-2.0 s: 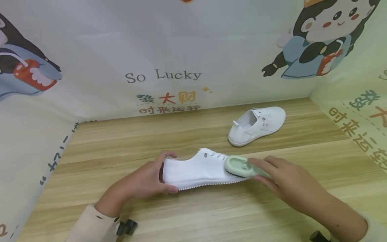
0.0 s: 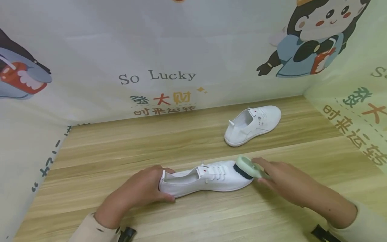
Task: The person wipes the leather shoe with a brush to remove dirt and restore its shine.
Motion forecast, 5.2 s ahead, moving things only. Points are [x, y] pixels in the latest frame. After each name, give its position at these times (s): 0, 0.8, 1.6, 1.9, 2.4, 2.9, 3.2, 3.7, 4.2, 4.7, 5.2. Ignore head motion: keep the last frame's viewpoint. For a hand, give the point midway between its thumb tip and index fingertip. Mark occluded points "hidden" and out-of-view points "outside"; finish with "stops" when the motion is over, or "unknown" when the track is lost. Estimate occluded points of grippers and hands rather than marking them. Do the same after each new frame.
white leather shoe: [207, 179] [207, 179] [206, 178] [206, 179] [206, 179] [207, 178] [207, 179] [209, 176] [210, 173] [209, 171] [208, 176]
light green shoe brush: [252, 169] [250, 165] [246, 170] [249, 164] [256, 174] [245, 165] [248, 164] [247, 160] [242, 153] [238, 156] [238, 160]
left hand: [173, 183] [174, 182] [173, 183] [173, 183] [173, 184] [173, 185] [172, 183] [171, 176] [168, 167] [170, 166] [168, 160]
right hand: [244, 167] [242, 165] [239, 169] [241, 164] [248, 172] [238, 164] [241, 162] [242, 156] [238, 151] [234, 154] [234, 157]

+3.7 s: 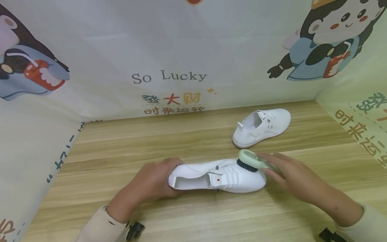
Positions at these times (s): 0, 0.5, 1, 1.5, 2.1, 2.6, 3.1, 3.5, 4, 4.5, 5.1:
white leather shoe: [216, 177] [217, 173] [216, 172] [215, 176] [214, 181] [212, 186] [209, 186] [213, 188] [212, 184] [211, 189] [213, 189]
light green shoe brush: [255, 162] [250, 155] [246, 158] [247, 161] [244, 167] [223, 173] [193, 180] [215, 177] [232, 173] [207, 177] [206, 178]
left hand: [179, 175] [176, 166] [178, 165] [176, 158] [176, 165] [175, 167] stops
right hand: [250, 158] [246, 153] [242, 155] [242, 158] [242, 164] [218, 167] [197, 173] [215, 171] [229, 169] [208, 170] [209, 171]

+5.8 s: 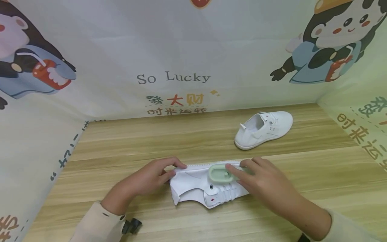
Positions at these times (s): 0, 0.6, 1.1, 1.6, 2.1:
white leather shoe: [213, 185] [212, 188] [215, 187] [212, 180] [189, 165]
light green shoe brush: [227, 173] [197, 180] [221, 175] [254, 161] [278, 161]
left hand: [178, 168] [178, 168] [179, 167] [174, 163] [155, 154]
right hand: [226, 170] [199, 174] [221, 170] [251, 158] [271, 157]

